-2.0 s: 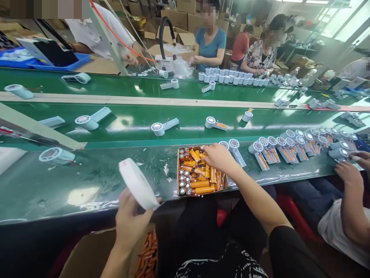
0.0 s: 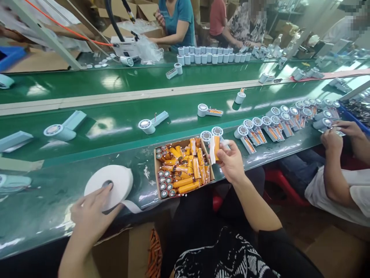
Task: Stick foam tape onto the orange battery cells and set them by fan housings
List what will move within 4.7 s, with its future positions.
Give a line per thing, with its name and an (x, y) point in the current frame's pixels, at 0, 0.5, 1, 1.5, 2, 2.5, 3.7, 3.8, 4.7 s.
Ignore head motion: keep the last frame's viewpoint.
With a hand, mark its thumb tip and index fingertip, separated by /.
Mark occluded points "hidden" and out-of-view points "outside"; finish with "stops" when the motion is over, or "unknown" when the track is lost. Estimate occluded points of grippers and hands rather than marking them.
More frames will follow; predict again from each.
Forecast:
white foam tape roll: (108, 186) (112, 187) (112, 187) (112, 187) (112, 187) (112, 187) (112, 187) (110, 188) (136, 188)
light blue fan housing: (151, 124) (151, 124) (168, 124) (171, 124) (172, 124) (178, 122) (189, 112) stops
orange battery cell: (216, 148) (220, 150) (195, 116) (174, 116) (177, 120) (180, 123) (186, 121) stops
left hand: (115, 196)/(108, 178) (151, 145)/(152, 134) (163, 130)/(164, 128) (165, 123)/(167, 123) (169, 118)/(170, 119) (177, 120)/(173, 117) (142, 155)/(141, 147) (126, 178)/(125, 170) unknown
right hand: (218, 152)/(221, 147) (212, 156)/(216, 146) (195, 123)/(196, 111) (175, 119)/(173, 116) (177, 124)/(176, 124) (180, 118)/(177, 117) (205, 137)/(212, 142) (214, 152)/(223, 157) (191, 171)/(194, 162)

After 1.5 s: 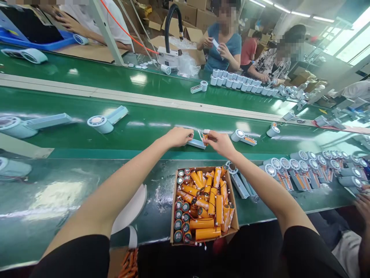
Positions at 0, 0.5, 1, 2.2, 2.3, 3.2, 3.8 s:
white foam tape roll: (128, 207) (128, 207) (128, 207) (128, 207) (117, 210) (152, 222) (179, 231)
light blue fan housing: (195, 142) (197, 143) (204, 143) (238, 149) stops
orange battery cell: (205, 138) (207, 142) (208, 146) (255, 157) stops
orange battery cell: hidden hidden hidden hidden hidden (219, 206) (246, 232)
left hand: (190, 139)/(190, 139) (194, 135)/(194, 135) (202, 139)/(197, 134) (163, 175)/(161, 162) (137, 200)/(137, 185) unknown
right hand: (204, 140)/(202, 136) (201, 144)/(199, 142) (208, 139)/(203, 137) (238, 173)/(241, 179) (248, 198)/(253, 203) (214, 211)/(218, 199) (255, 240)/(249, 221)

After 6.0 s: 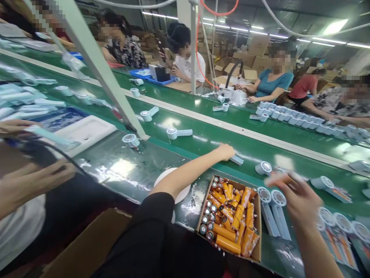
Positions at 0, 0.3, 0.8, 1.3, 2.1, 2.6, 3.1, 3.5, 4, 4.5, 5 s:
white foam tape roll: (172, 184) (172, 184) (172, 184) (172, 184) (183, 215) (177, 216) (186, 222) (188, 224) (195, 220) (205, 222) (213, 226)
light blue fan housing: (236, 159) (234, 158) (236, 157) (238, 160) (293, 182) stops
orange battery cell: (279, 178) (242, 155) hidden hidden (291, 185) stops
orange battery cell: hidden hidden hidden hidden hidden hidden hidden (233, 227) (247, 246) (242, 237) (245, 232)
left hand: (225, 159)/(226, 155) (230, 154)/(229, 154) (235, 157)/(233, 151) (241, 160)/(238, 154) (167, 228)/(181, 222) (176, 235)/(179, 223) (179, 240)/(187, 231) (180, 243)/(185, 234) (182, 235)/(197, 230) (183, 233)/(206, 233) (190, 240)/(220, 245)
right hand: (264, 171)/(266, 168) (238, 155)/(238, 149) (233, 162)/(232, 160) (235, 166)/(237, 162) outside/(189, 268) (219, 239)/(224, 233) (214, 236)/(219, 231) (231, 234)/(232, 229) (240, 257)/(247, 232) (239, 250)/(237, 227) (241, 245)/(242, 227)

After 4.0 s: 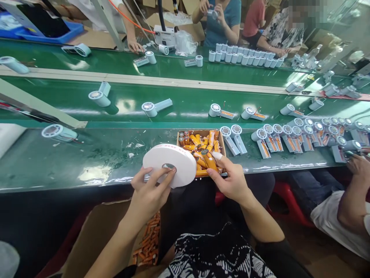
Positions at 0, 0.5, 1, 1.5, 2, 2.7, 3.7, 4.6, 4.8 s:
white foam tape roll: (169, 165) (176, 162) (180, 161) (186, 164) (149, 161) (130, 158) stops
light blue fan housing: (228, 139) (228, 139) (228, 139) (228, 139) (228, 139) (233, 145) hidden (212, 108) (211, 106)
orange battery cell: (210, 161) (209, 159) (212, 155) (228, 156) (287, 147) (307, 198) (217, 108) (224, 111) (225, 111)
left hand: (166, 181)/(174, 171) (164, 178)/(181, 169) (168, 177)/(191, 170) (192, 182)/(197, 167) (159, 180)/(161, 165) (226, 144)/(225, 144) unknown
right hand: (207, 169)/(209, 153) (207, 166)/(204, 156) (207, 163)/(208, 153) (219, 159)/(223, 148) (281, 149)/(287, 142) (301, 197)/(309, 192) (215, 113)/(215, 107) (212, 118)/(212, 117) (217, 114)/(215, 115)

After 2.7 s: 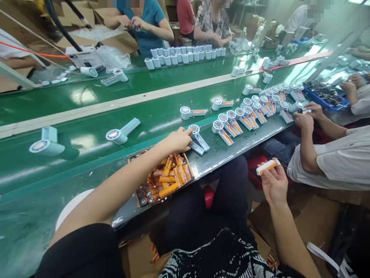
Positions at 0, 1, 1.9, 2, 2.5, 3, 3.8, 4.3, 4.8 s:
white foam tape roll: (74, 210) (74, 210) (74, 210) (74, 210) (85, 217) (65, 229) (113, 201) (122, 204) (118, 204)
light blue fan housing: (195, 146) hidden (163, 117) (162, 116) (197, 101) stops
orange battery cell: (268, 167) (165, 117) (188, 110) (192, 108) (206, 104) stops
orange battery cell: hidden hidden hidden hidden hidden hidden (153, 156) (150, 168) (149, 181)
right hand: (263, 169)/(270, 161) (166, 122)/(164, 116) (168, 127)/(169, 126) (171, 121)/(171, 122) (167, 170)/(163, 168) (142, 251)/(151, 241) (154, 161)/(151, 147) (147, 178)/(156, 166) (149, 192)/(140, 171)

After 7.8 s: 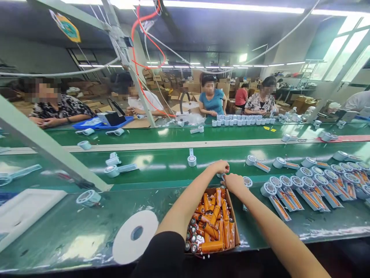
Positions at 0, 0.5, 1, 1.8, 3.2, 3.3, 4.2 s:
white foam tape roll: (136, 234) (136, 234) (135, 235) hidden (182, 220) (184, 219) (150, 224)
light blue fan housing: (223, 175) (218, 166) (231, 165) stops
orange battery cell: hidden hidden hidden hidden (210, 215) (213, 215) (277, 217)
left hand: (230, 174)/(228, 171) (216, 166)/(213, 158) (130, 259)/(132, 232) unknown
right hand: (223, 181)/(226, 180) (238, 201)/(233, 196) (266, 253)/(263, 250) outside (208, 225)/(214, 229) (209, 221)/(213, 223) (278, 215)/(280, 208)

